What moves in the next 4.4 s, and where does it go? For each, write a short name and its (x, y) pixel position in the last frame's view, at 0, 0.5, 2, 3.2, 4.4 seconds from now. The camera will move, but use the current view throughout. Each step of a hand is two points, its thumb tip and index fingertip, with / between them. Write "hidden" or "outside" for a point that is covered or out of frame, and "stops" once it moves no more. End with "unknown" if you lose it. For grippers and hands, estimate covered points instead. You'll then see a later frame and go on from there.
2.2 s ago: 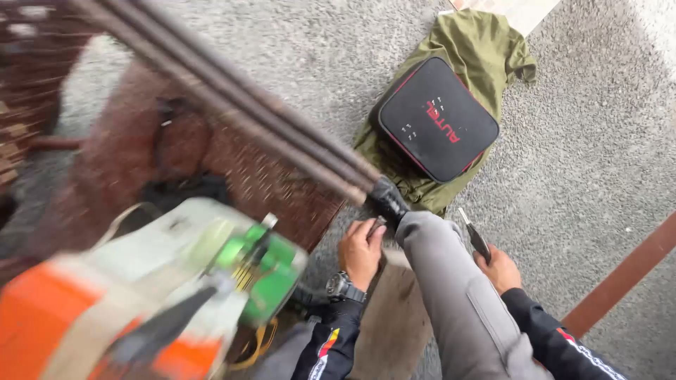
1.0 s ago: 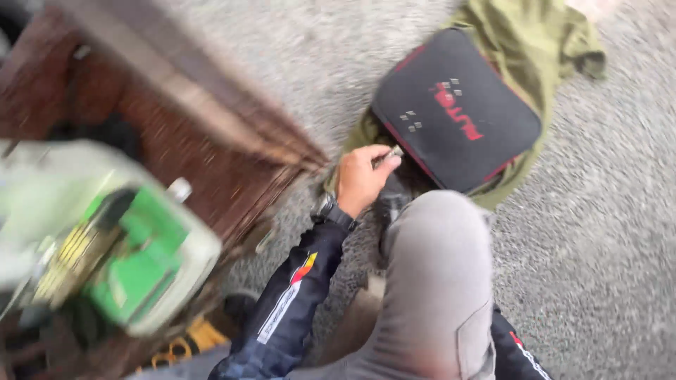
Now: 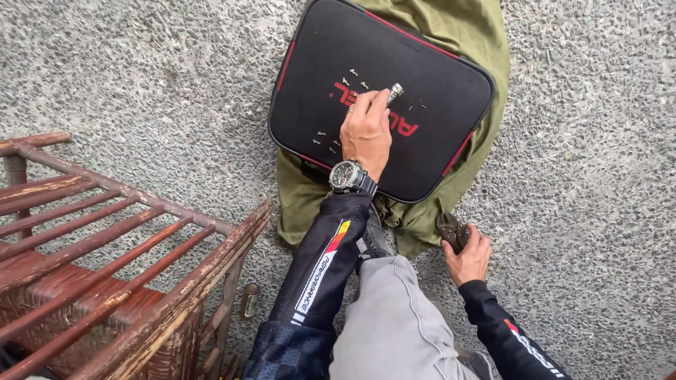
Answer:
silver lock cylinder with long shaft: (394, 93) (394, 93) (392, 124) (415, 153) outside
left hand: (385, 109)/(388, 92) (387, 110)/(389, 90) (392, 143)/(385, 122) (409, 169)/(400, 172) outside
right hand: (444, 244)/(470, 226) (443, 246)/(469, 226) (403, 134)/(402, 128) (430, 159)/(410, 137) unknown

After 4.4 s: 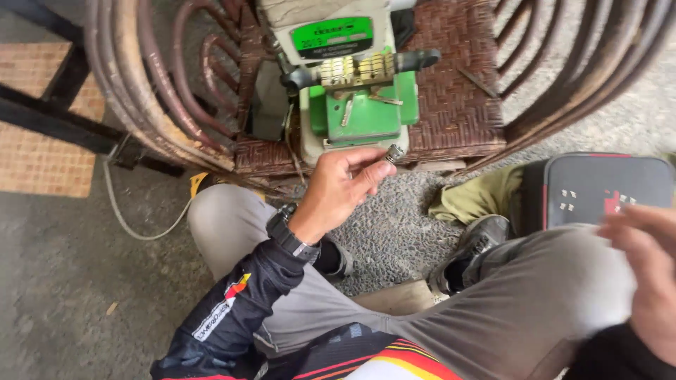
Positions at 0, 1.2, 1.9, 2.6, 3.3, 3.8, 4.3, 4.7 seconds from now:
silver lock cylinder with long shaft: (392, 156) (430, 168) (476, 152) (499, 188) (486, 199) (481, 195) (482, 202) (481, 206)
left hand: (391, 170)/(393, 148) (434, 190)/(438, 157) (475, 181)/(473, 137) (488, 204)/(507, 181) (427, 147)/(496, 200) (429, 140)/(500, 213) (447, 168)/(501, 195) (441, 191)/(496, 203)

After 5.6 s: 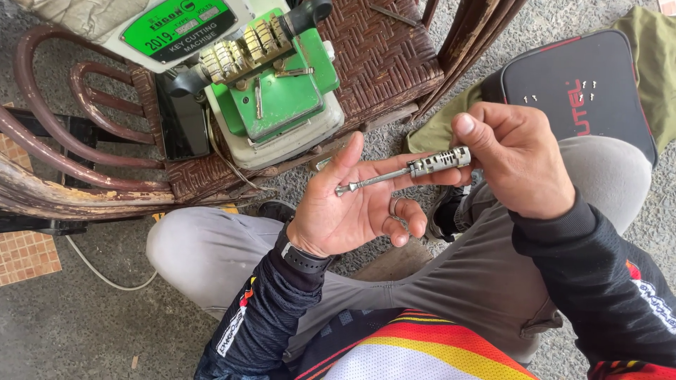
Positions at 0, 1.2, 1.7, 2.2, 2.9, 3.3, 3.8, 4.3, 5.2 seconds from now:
silver lock cylinder with long shaft: (424, 166) (408, 159) (399, 151) (400, 150) (404, 157) (404, 155) (398, 154) (397, 157) (396, 165)
left hand: (358, 134)/(445, 159) (300, 164)/(430, 163) (399, 167)/(417, 167) (400, 167)/(422, 162) (407, 174)/(423, 170) (406, 172)/(424, 170) (397, 168)/(421, 146) (393, 168)/(419, 150) (397, 178)/(415, 154)
right hand: (455, 117)/(463, 156) (448, 164)/(450, 146) (436, 172)/(435, 155) (432, 178)/(440, 156) (443, 171)/(439, 153) (442, 171)/(440, 154) (426, 185)/(438, 160) (425, 187)/(439, 158) (425, 190)/(437, 182)

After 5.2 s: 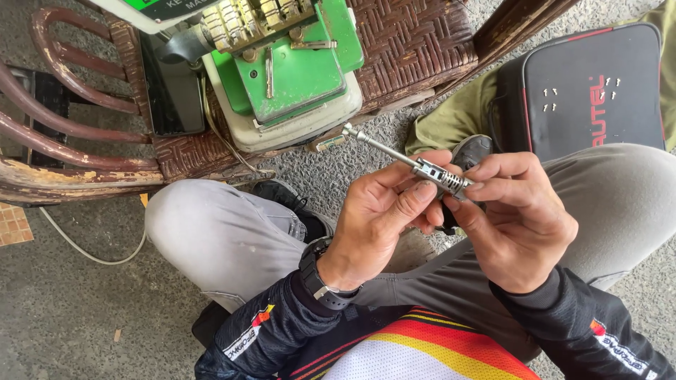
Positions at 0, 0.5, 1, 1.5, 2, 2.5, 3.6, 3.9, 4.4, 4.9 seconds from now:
silver lock cylinder with long shaft: (427, 170) (427, 162) (426, 161) (427, 160) (424, 149) (455, 143) (489, 161) (485, 149) (491, 138) (546, 107)
tiny metal lock wafer: hidden hidden hidden hidden hidden hidden hidden hidden (543, 80) (558, 64)
left hand: (432, 189)/(450, 160) (425, 179)/(437, 154) (421, 177)/(435, 157) (417, 172)/(439, 153) (418, 169)/(425, 139) (447, 163)/(454, 136) (482, 167)/(490, 161) (481, 154)/(488, 151) (487, 142)/(495, 138) (536, 116)/(536, 111)
right hand: (454, 200)/(471, 193) (443, 197)/(458, 191) (441, 199)/(458, 187) (439, 203)/(444, 192) (442, 170)/(437, 159) (465, 162)/(477, 156) (604, 79)/(616, 74) (559, 78)/(569, 72) (548, 69)/(558, 72) (570, 110)/(559, 99)

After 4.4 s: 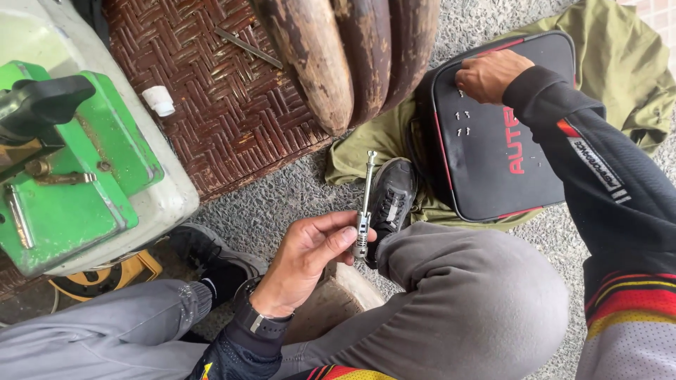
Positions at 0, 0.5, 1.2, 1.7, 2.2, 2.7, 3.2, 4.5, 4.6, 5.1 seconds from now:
silver lock cylinder with long shaft: (363, 223) (419, 185) (428, 166) (423, 163) (425, 167) (413, 163) (429, 174) (489, 158) (492, 161) (495, 172)
left hand: (354, 233)/(371, 218) (411, 194)/(418, 177) (430, 181)/(426, 160) (425, 178)/(422, 156) (431, 176)/(419, 154) (425, 177)/(414, 154) (443, 187)/(429, 167) (487, 168)/(484, 162) (488, 170)/(485, 164) (489, 182)/(488, 177)
right hand: (464, 83)/(475, 86) (437, 198)/(427, 183) (440, 189)/(440, 175) (438, 172)/(438, 164) (437, 175)/(433, 172) (431, 165)/(419, 165) (433, 180)/(423, 180) (498, 170)/(502, 168) (503, 172)/(504, 174) (508, 182)/(508, 190)

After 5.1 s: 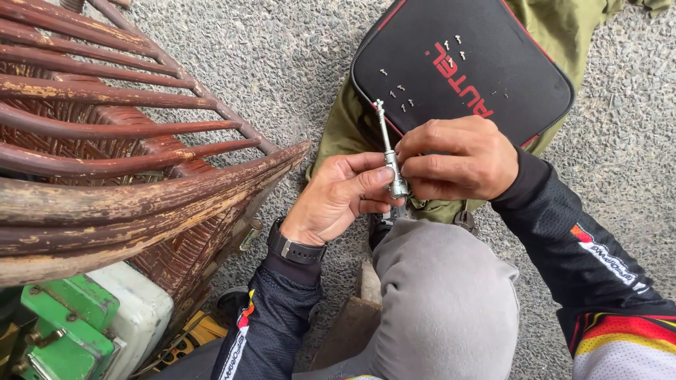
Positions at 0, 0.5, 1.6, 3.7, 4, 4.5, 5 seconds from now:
silver lock cylinder with long shaft: (392, 161) (391, 143) (380, 137) (284, 358) outside outside outside
thin flat metal pick: (118, 186) (118, 186) (118, 186) (118, 186) (113, 180) (161, 291) outside
left hand: (392, 173)/(402, 162) (396, 155)/(389, 139) (387, 147)/(383, 129) (287, 377)/(294, 354) outside/(237, 364) outside outside
right hand: (400, 169)/(403, 178) (396, 118)/(374, 131) (395, 144)/(389, 141) (361, 246)/(350, 228) (151, 177)/(180, 166) outside/(135, 350) outside

